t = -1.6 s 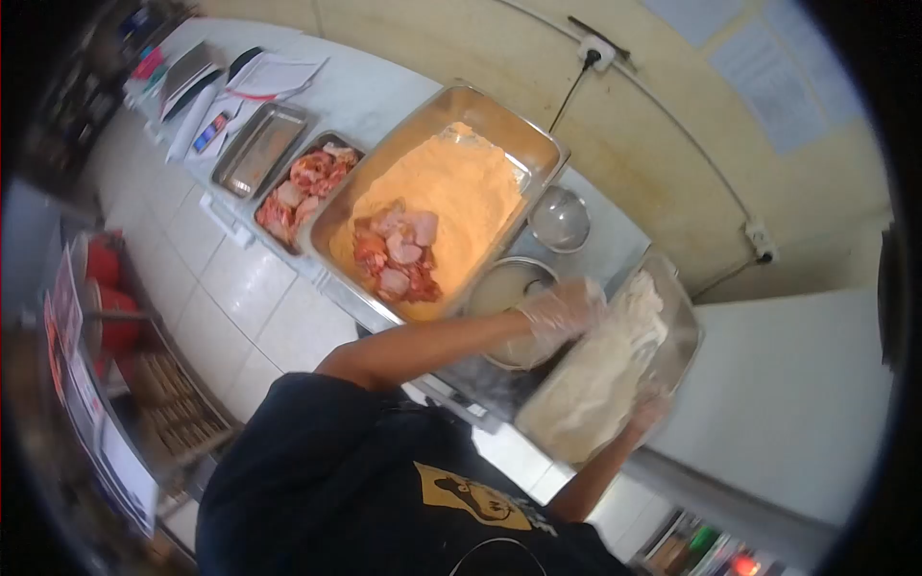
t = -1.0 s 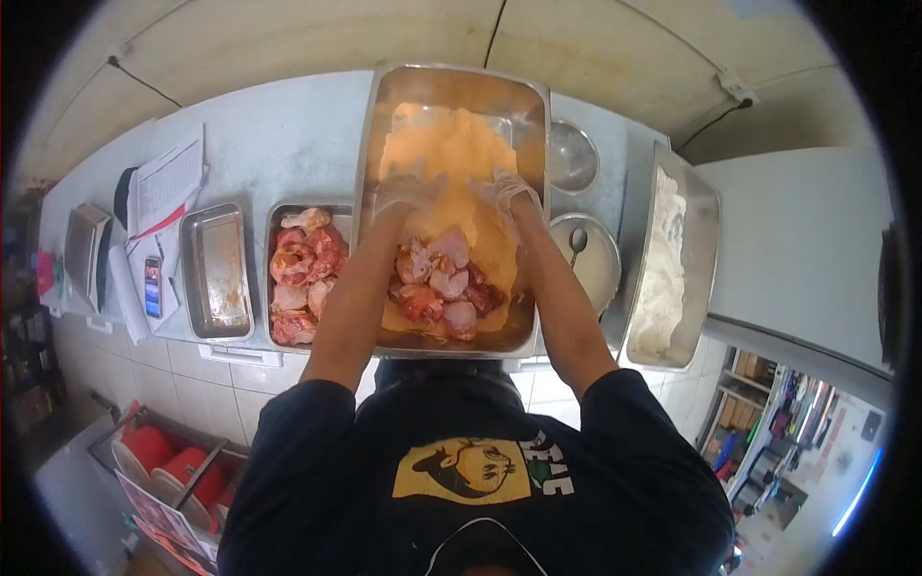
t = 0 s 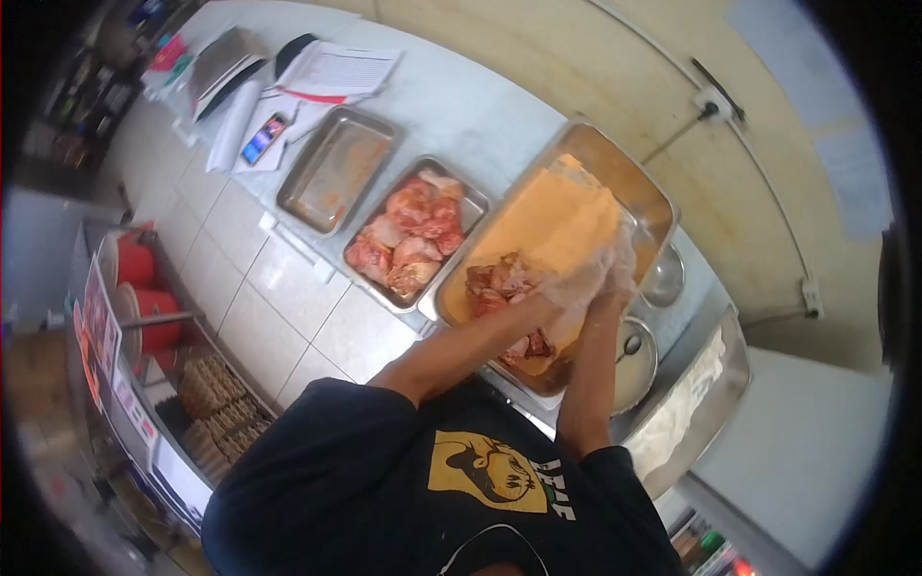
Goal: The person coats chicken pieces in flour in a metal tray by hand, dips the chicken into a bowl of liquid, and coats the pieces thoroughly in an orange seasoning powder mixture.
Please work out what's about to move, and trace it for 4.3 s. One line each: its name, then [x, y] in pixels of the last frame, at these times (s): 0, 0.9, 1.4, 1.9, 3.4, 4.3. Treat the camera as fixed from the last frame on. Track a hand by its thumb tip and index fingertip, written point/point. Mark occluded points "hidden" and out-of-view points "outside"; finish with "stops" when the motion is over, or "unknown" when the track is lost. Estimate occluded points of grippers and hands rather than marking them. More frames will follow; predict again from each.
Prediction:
raw chicken wing piece: [441, 184] [424, 181] [671, 370] [637, 458] hidden hidden
left hand: [602, 263]/[598, 252] [314, 273]/[356, 266] [553, 290]/[576, 301] [673, 414]/[688, 405] [630, 436]/[630, 420] [615, 441]/[614, 428]
right hand: [613, 228]/[596, 217] [434, 179]/[432, 174] [677, 381]/[685, 369] [664, 428]/[678, 415] [636, 444]/[638, 433] [631, 445]/[641, 436]

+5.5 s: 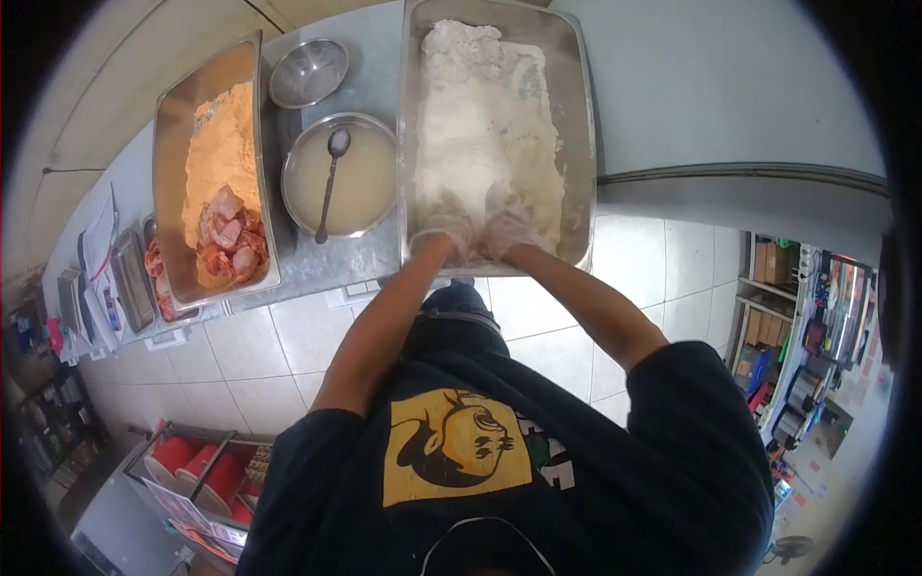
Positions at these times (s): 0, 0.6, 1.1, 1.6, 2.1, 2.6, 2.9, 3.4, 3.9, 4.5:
raw chicken wing piece: hidden [497, 186] [508, 188] [519, 190] [525, 185] [506, 178] [514, 161] [530, 155] [372, 156] [341, 183]
left hand: [462, 235]/[456, 226] [452, 210]/[448, 201] [449, 212]/[445, 209] [466, 191]/[461, 185] [468, 205]/[458, 191] [479, 202]/[465, 197] [476, 201]/[470, 197] [480, 200]/[475, 199] [510, 197]/[514, 193] [498, 196]/[505, 176]
right hand: [486, 230]/[496, 209] [494, 204]/[498, 188] [468, 215]/[473, 197] [512, 196]/[514, 183] [520, 193]/[522, 188] [500, 179]/[506, 176] [513, 161]/[519, 155] [544, 150]/[544, 141] [412, 121]/[410, 108] [351, 169]/[356, 165]

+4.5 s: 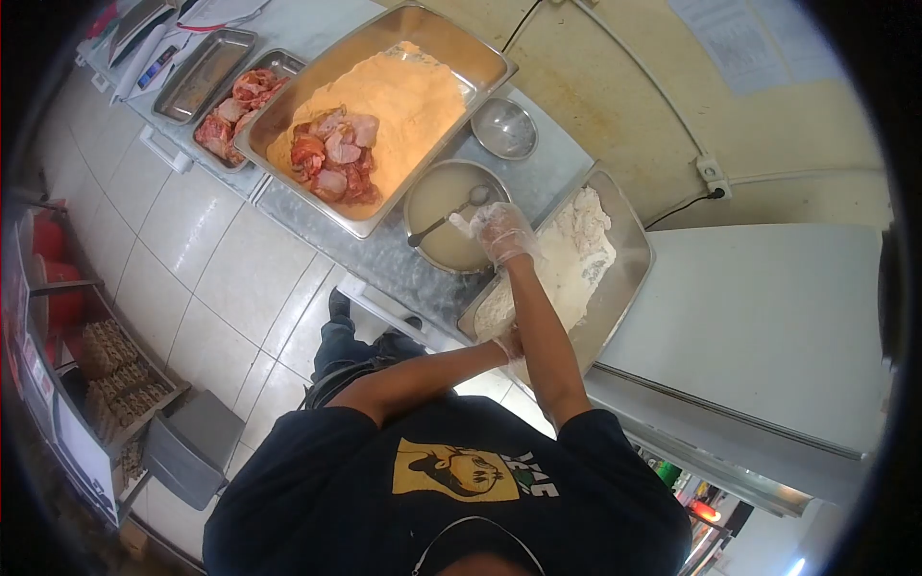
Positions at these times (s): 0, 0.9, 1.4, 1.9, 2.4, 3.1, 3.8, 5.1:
raw chicken wing piece: [470, 225] [472, 213] [482, 228] [469, 231] [476, 230] [572, 304] [486, 336] [486, 336]
left hand: [530, 324]/[542, 315] [548, 336]/[554, 315] [550, 333]/[557, 317] [550, 333]/[557, 315] [548, 327]/[558, 322] [523, 370]/[524, 359] [532, 292]/[524, 281] [532, 260]/[528, 259]
right hand: [480, 223]/[482, 223] [480, 223]/[486, 221] [482, 228]/[491, 224] [493, 224]/[496, 218] [497, 220]/[498, 217] [587, 304]/[586, 296] [537, 301]/[542, 291] [549, 310]/[546, 302]

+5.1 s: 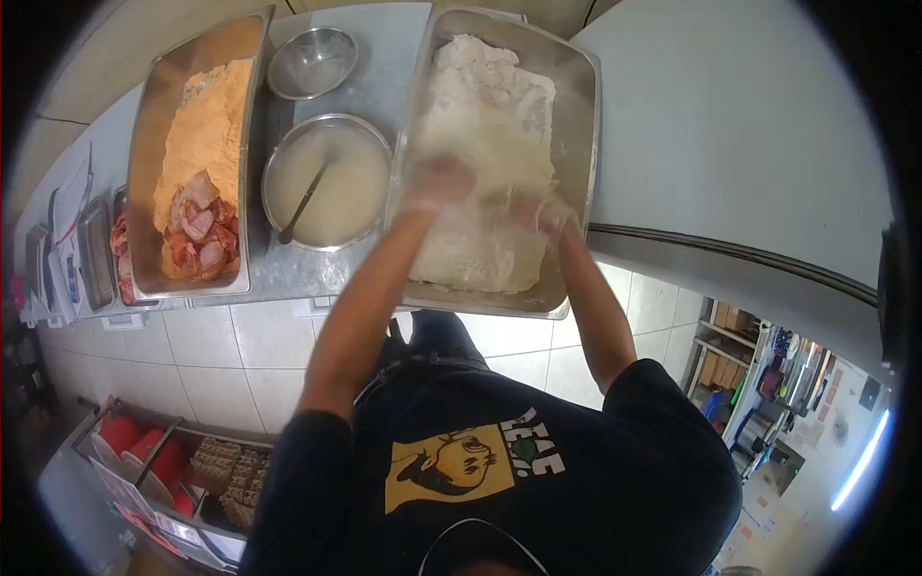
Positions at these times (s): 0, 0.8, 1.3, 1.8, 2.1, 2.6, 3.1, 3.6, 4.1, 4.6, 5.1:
raw chicken wing piece: [454, 263] [454, 263] [454, 263] [454, 263] [454, 263] [454, 263] [454, 263] hidden hidden hidden [471, 246]
left hand: [441, 160]/[432, 164] [454, 253]/[452, 219] [463, 264]/[454, 229] [473, 272]/[458, 233] [463, 268]/[467, 223] [462, 274]/[467, 229] [457, 231]/[448, 201] [456, 271]/[458, 233] [450, 261]/[435, 221] [447, 254]/[449, 211] [443, 241]/[432, 235]
right hand: [490, 205]/[489, 193] [473, 262]/[481, 241] [480, 263]/[483, 243] [481, 262]/[483, 237] [472, 270]/[470, 235] [474, 266]/[476, 245] [475, 238]/[467, 217] [474, 265]/[476, 220] [471, 248]/[474, 221] [471, 285]/[474, 276] [472, 247]/[467, 232]

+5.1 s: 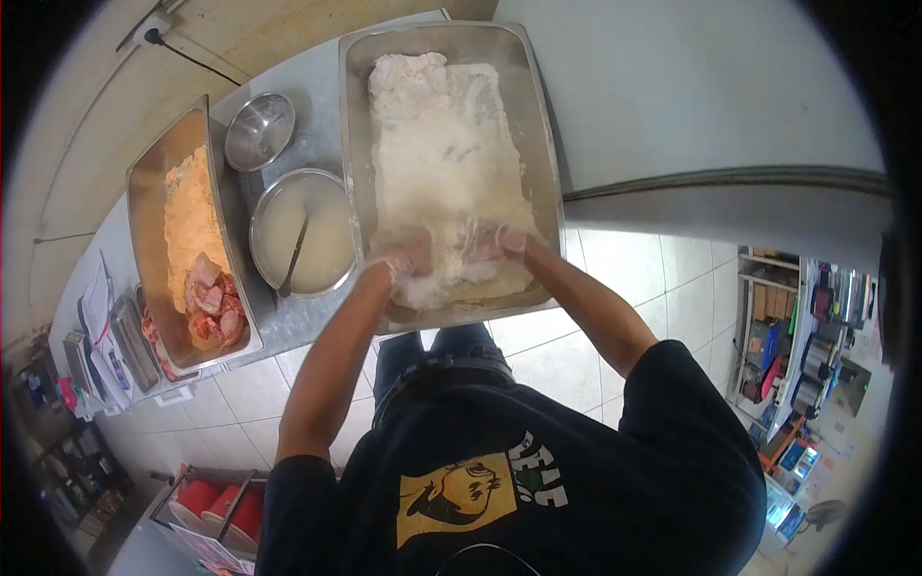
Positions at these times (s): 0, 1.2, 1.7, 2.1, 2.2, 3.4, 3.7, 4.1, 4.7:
raw chicken wing piece: [458, 252] [445, 240] [445, 237] [439, 243] [439, 243] [444, 250] [441, 239] [460, 266] [445, 229]
left hand: [422, 257]/[412, 254] [435, 290]/[424, 270] [432, 275]/[411, 224] [433, 270]/[415, 240] [433, 279]/[422, 251] [426, 280]/[426, 273] [431, 296]/[428, 290] [419, 212]/[411, 209] [443, 281]/[436, 265]
right hand: [460, 252]/[454, 239] [452, 264]/[451, 243] [440, 263]/[431, 238] [446, 265]/[446, 249] [447, 258]/[442, 241] [439, 269]/[432, 240] [439, 247]/[441, 222] [450, 200]/[444, 194] [451, 261]/[454, 238]

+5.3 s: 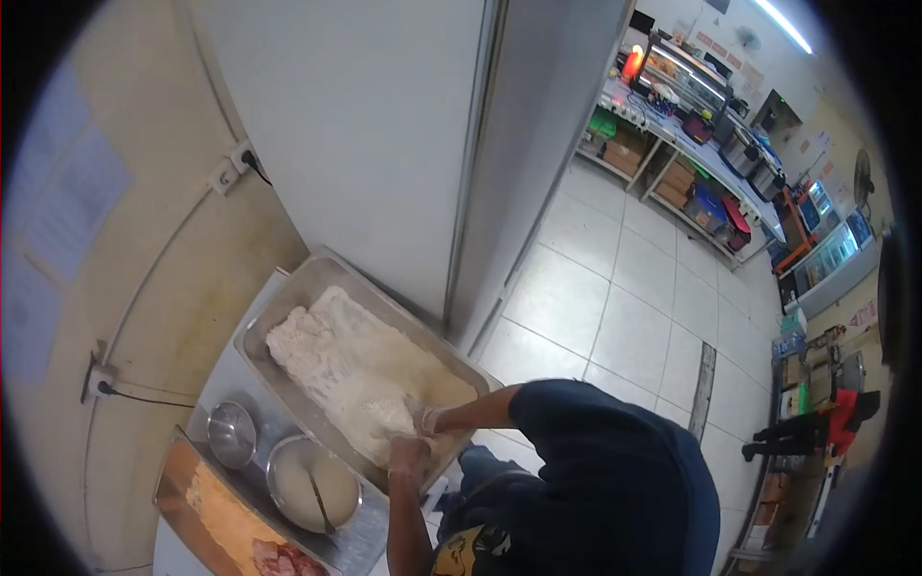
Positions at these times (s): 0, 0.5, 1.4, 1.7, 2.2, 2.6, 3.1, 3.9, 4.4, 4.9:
raw chicken wing piece: [391, 416] [387, 418] hidden hidden hidden hidden [413, 430] hidden hidden hidden
left hand: [426, 459]/[420, 449] [415, 437]/[394, 432] [422, 426]/[398, 418] [410, 442]/[409, 438] [414, 430]/[400, 422] [408, 440]/[379, 426] [383, 428]/[370, 427] [411, 438]/[379, 424] [418, 440]/[378, 429] [399, 447]/[383, 440]
right hand: [422, 430]/[425, 427] [410, 437]/[394, 422] [441, 446]/[415, 427] [424, 438]/[416, 426] [427, 435]/[426, 415] [432, 450]/[421, 419] [391, 402]/[389, 396] [433, 433]/[419, 424] [423, 432]/[415, 414] [404, 405]/[401, 394]

